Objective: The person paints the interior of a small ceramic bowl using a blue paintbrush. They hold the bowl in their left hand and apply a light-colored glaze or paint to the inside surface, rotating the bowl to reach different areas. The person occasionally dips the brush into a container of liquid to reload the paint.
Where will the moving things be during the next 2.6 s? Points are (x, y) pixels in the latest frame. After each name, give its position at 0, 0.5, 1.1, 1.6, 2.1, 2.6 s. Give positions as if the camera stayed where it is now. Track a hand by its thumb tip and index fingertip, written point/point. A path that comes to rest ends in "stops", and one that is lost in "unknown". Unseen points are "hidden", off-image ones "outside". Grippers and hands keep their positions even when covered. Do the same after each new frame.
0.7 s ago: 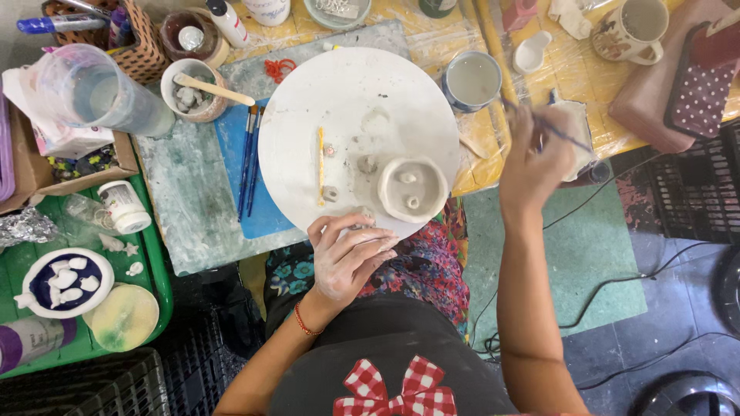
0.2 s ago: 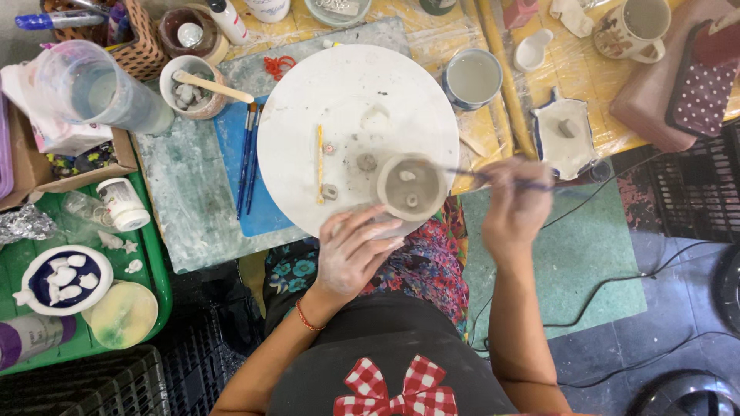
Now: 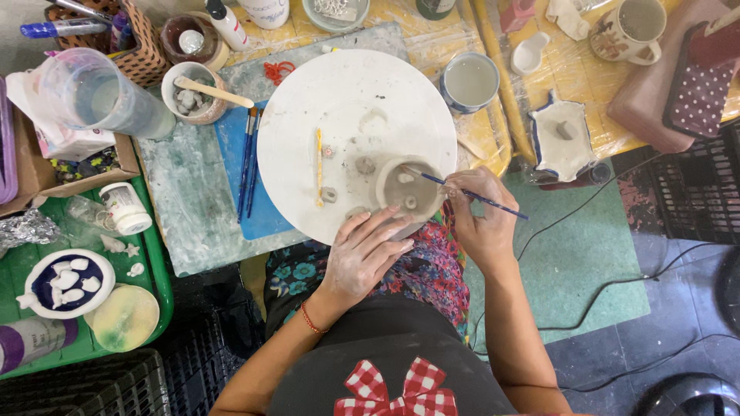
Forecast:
blue paintbrush: (466, 193) (463, 205) (463, 189) (447, 187) (442, 201) (459, 194)
left hand: (403, 251)/(406, 245) (401, 249)/(405, 241) (403, 250)/(404, 246) (403, 252)/(407, 242) (401, 251)/(404, 241) (395, 249)/(391, 242)
right hand: (452, 184)/(456, 183) (448, 193)/(450, 191) (442, 180)/(443, 179) (426, 182)/(427, 181) (419, 197)/(422, 189) (436, 190)/(436, 183)

